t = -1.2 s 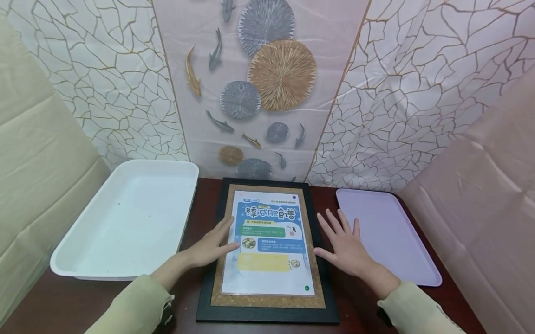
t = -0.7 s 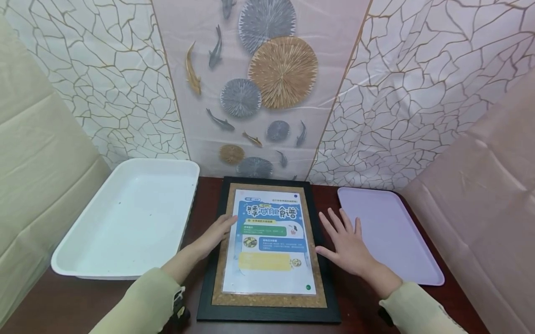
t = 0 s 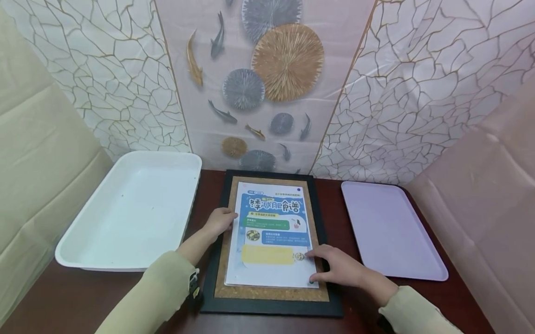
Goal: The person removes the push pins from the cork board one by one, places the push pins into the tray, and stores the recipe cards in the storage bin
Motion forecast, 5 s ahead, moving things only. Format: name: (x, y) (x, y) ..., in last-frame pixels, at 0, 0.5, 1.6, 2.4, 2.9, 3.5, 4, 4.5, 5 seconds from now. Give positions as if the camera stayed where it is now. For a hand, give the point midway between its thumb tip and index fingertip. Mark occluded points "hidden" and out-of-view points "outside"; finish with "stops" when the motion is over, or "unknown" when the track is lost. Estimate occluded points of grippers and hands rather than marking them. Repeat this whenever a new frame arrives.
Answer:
green push pin: (311, 282) (311, 282) hidden hidden (346, 232) (376, 220) hidden hidden hidden
right hand: (311, 263) (313, 277) (316, 278) (318, 278) (350, 232) (383, 220) unknown

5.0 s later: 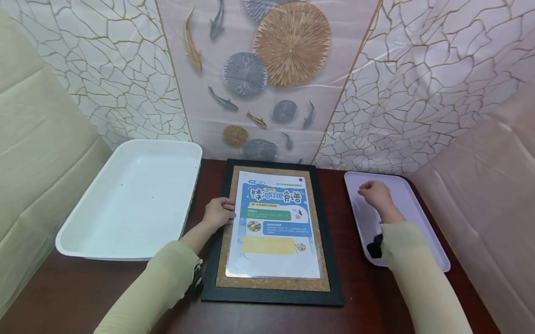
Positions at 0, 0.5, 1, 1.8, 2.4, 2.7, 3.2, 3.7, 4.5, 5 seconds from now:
dark blue push pin: (300, 179) (300, 179) hidden hidden (297, 182) (297, 184) (303, 184) (315, 192) (358, 207) (378, 223)
right hand: (363, 190) (314, 175) (306, 180) (306, 180) (304, 181) (304, 183) (308, 183) (321, 190) (363, 207) (382, 226)

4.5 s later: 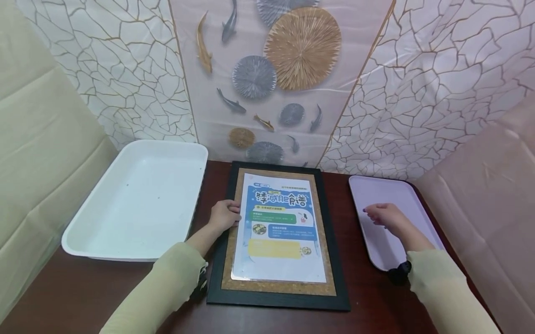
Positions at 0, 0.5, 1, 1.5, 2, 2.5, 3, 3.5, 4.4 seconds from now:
dark blue push pin: (364, 211) (385, 227) (386, 235) stops
right hand: (369, 211) (388, 230) (392, 237) (397, 224) (339, 187) (284, 174) (259, 176) stops

